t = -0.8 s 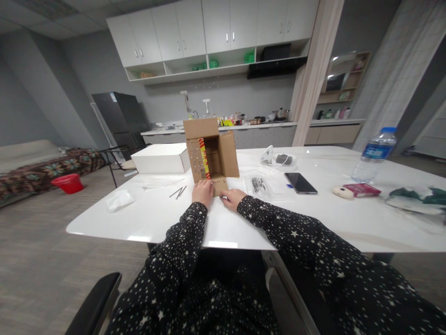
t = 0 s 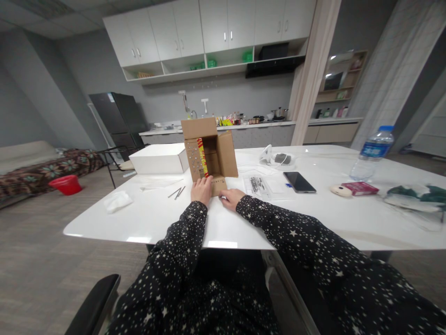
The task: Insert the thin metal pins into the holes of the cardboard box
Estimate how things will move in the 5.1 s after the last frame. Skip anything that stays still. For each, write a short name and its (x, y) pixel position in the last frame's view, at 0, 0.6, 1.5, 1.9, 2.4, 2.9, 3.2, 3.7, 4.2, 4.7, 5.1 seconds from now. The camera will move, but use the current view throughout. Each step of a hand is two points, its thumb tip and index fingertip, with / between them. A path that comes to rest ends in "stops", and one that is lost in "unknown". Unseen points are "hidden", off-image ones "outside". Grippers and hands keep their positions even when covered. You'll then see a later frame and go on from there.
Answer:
left hand: (210, 184)/(212, 178) (210, 186)/(213, 178) (210, 185)/(210, 183) (211, 189)/(212, 186) (212, 191)/(213, 186) (209, 191)/(210, 184) stops

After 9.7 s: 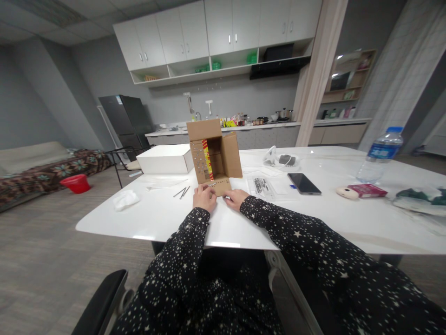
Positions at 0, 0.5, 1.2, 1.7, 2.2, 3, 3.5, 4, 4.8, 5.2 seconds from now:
left hand: (213, 195)/(214, 193) (213, 197)/(215, 194) (212, 196)/(213, 192) (209, 193)/(210, 189) (205, 189)/(207, 186) (207, 189)/(210, 183) (209, 187)/(209, 185) (208, 185)/(208, 184) (219, 191)/(221, 190) (221, 192)/(223, 192)

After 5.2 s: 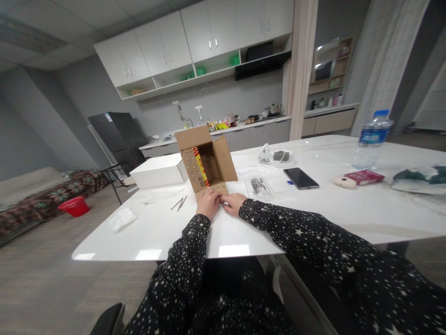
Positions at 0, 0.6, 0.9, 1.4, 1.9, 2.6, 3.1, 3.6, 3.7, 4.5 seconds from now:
left hand: (219, 198)/(221, 197) (219, 200)/(223, 200) (219, 201)/(222, 200) (208, 196)/(209, 194) (201, 198)/(199, 195) (204, 197)/(204, 194) stops

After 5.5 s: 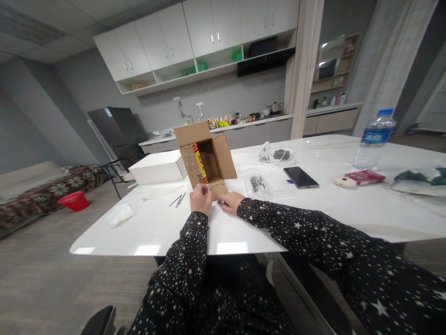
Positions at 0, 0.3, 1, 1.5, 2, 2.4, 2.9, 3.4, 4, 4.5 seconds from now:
left hand: (209, 190)/(208, 190) (215, 196)/(216, 195) stops

